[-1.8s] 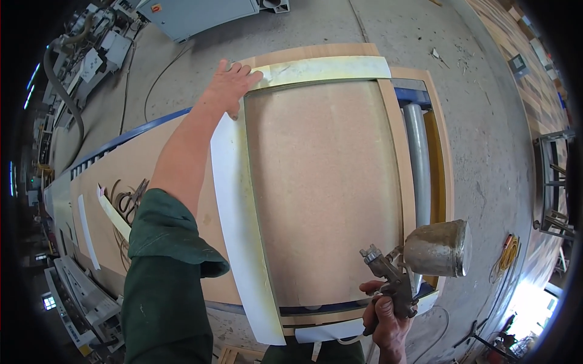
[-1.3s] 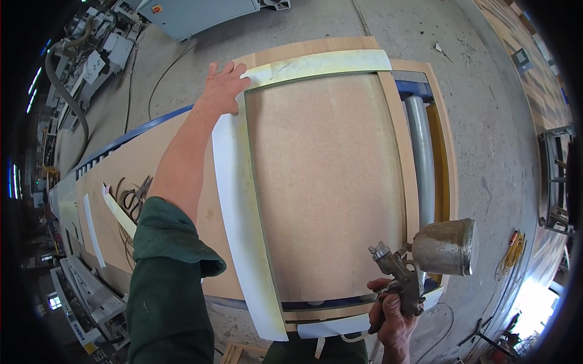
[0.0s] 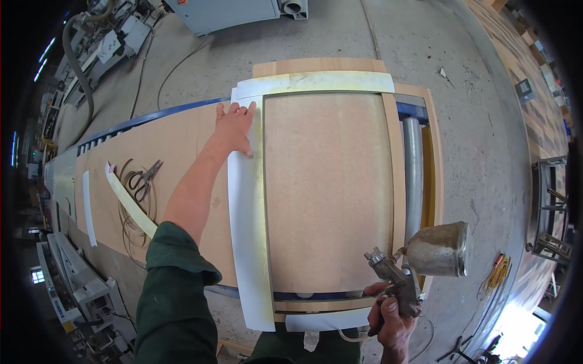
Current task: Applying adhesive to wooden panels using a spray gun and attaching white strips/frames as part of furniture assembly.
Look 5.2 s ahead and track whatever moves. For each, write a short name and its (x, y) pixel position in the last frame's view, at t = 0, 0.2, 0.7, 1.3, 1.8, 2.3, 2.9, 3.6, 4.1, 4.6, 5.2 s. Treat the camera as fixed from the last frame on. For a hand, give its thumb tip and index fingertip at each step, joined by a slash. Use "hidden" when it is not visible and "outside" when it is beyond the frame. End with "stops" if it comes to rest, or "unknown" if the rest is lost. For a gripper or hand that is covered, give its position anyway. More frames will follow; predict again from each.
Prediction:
metal spray gun with cup: (410, 273) (426, 249) (401, 151) (393, 153) (403, 170) (403, 162) (410, 214) (414, 180) (413, 258) (424, 196) (415, 261)
left hand: (244, 157)/(250, 111) (245, 158)/(250, 131) (239, 182)/(251, 150) (237, 184)/(248, 152) (237, 183)/(247, 150) (236, 183)/(247, 151) (233, 179)/(247, 151) unknown
right hand: (384, 297)/(374, 297) (417, 273)/(396, 268) (385, 166)/(376, 188) (379, 169)/(375, 192) (392, 190)/(383, 206) (390, 177)/(382, 195) (403, 242)/(396, 254) (405, 199)/(392, 203) (408, 282)/(401, 290) (416, 216)/(401, 235) (410, 286)/(405, 296)

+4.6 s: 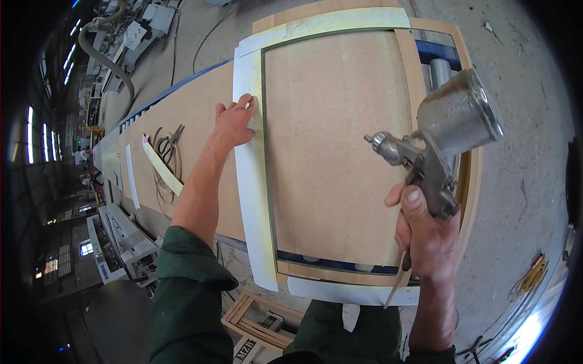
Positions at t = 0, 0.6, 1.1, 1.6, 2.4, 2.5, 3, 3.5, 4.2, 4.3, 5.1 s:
metal spray gun with cup: (430, 153) (419, 246) (432, 218) (415, 267) (417, 265) (415, 277) (430, 207) (428, 92) (387, 287) (380, 306) (383, 321)
left hand: (246, 134)/(253, 103) (244, 134)/(254, 102) (244, 132)/(253, 104) (242, 130)/(253, 103) (241, 131)/(252, 103) (241, 130)/(253, 102) (242, 131)/(254, 103) (242, 134)/(253, 105) (245, 127)/(257, 100) (245, 128)/(255, 100) (248, 128)/(253, 124)
right hand: (411, 180)/(396, 205) (400, 279)/(396, 289) (416, 250)/(404, 262) (389, 308)/(394, 288) (399, 302)/(399, 289) (391, 316)/(395, 292) (414, 247)/(407, 249) (405, 120)/(397, 114) (371, 314)/(372, 315) (360, 334)/(363, 321) (371, 340)/(367, 327)

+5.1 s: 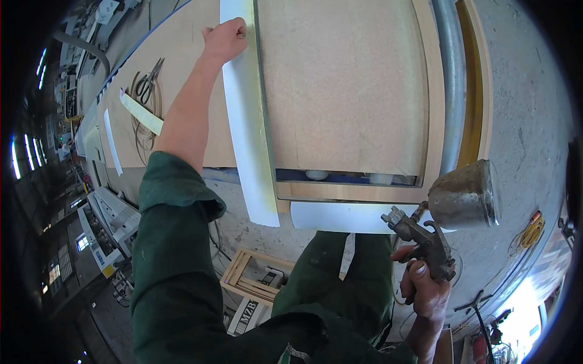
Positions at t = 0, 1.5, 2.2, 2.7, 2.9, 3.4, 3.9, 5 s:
metal spray gun with cup: (435, 227) (415, 189) (372, 57) (374, 58) (374, 58) (374, 64) stops
short speckled white strip: (369, 218) (369, 218) (369, 218) (369, 218) (369, 218) (369, 218) (371, 227) (380, 226)
left hand: (236, 39)/(241, 36) (260, 121)/(245, 92) (256, 100)/(251, 93) (253, 104)/(252, 96) (249, 105)/(252, 98) (237, 176)/(227, 161) (305, 232)/(302, 222) (299, 231)/(301, 226)
right hand: (421, 261)/(403, 252) (370, 196)/(362, 203) (342, 103)/(372, 89) (362, 104)/(379, 95) (362, 106)/(381, 93) (456, 237)/(466, 233) (430, 232)/(454, 220) (432, 236)/(433, 228)

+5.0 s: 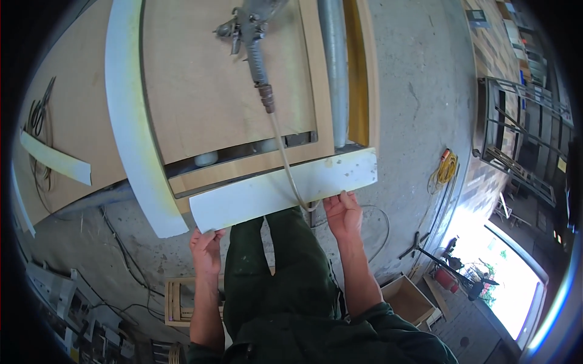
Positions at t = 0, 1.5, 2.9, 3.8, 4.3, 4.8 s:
short speckled white strip: (287, 189) (291, 181) (286, 178) stops
left hand: (209, 229)/(209, 223) (192, 203)/(190, 199) (197, 200)/(192, 202) (178, 209)/(171, 188) (175, 200)/(175, 182) (174, 196)/(175, 184)
right hand: (346, 190)/(344, 182) (365, 173)/(358, 157) (349, 168)/(341, 158) (265, 205)/(257, 173) (254, 192)/(245, 156) (254, 191)/(243, 155)

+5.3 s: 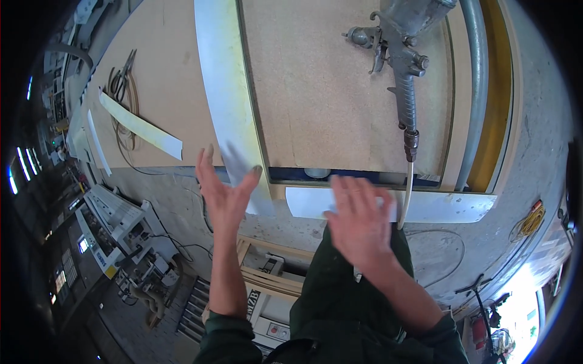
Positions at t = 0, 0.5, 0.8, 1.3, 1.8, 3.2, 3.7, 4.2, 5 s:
long white strip with yellowed edge: (224, 73) (223, 63) (221, 60) (222, 54) (220, 50) (218, 45) (221, 50) stops
left hand: (253, 170)/(211, 147) (222, 138)/(216, 135) (217, 137)/(215, 135) (230, 136)/(219, 135) stops
right hand: (332, 216)/(339, 179) (247, 210)/(262, 161) (245, 208)/(258, 160) (242, 163)/(266, 119) (231, 141)/(252, 98) (235, 134)/(242, 87) (264, 175)/(266, 150) (266, 180)/(260, 153) (266, 178)/(267, 149)

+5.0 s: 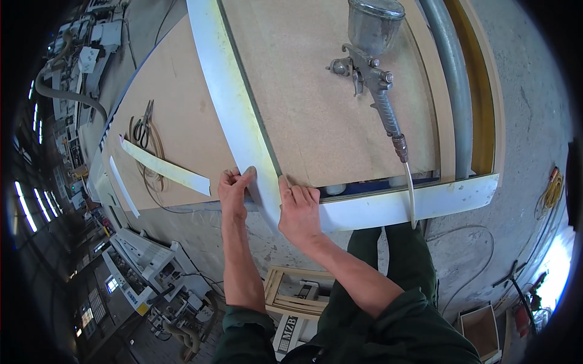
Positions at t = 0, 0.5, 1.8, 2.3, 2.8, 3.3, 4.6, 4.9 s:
short speckled white strip: (403, 207) (403, 207) (403, 207) (400, 202) (402, 199) (395, 216) (386, 207) (388, 207)
long white strip with yellowed edge: (230, 100) (230, 96) (245, 116) (238, 120) (241, 119) (241, 121) (239, 115) (239, 115)
left hand: (252, 170)/(240, 173) (252, 168)/(239, 172) (281, 215)/(253, 202) (281, 221)/(278, 202) (280, 221)/(282, 202) (283, 220)/(280, 202) (292, 216)/(276, 204) (294, 214)/(275, 201)
right hand: (287, 202)/(284, 177) (290, 203)/(284, 177) (291, 200)/(283, 168) (341, 221)/(329, 194) (370, 227)/(347, 213) (376, 252)/(343, 238) (345, 230)/(322, 215) (357, 252)/(342, 235)

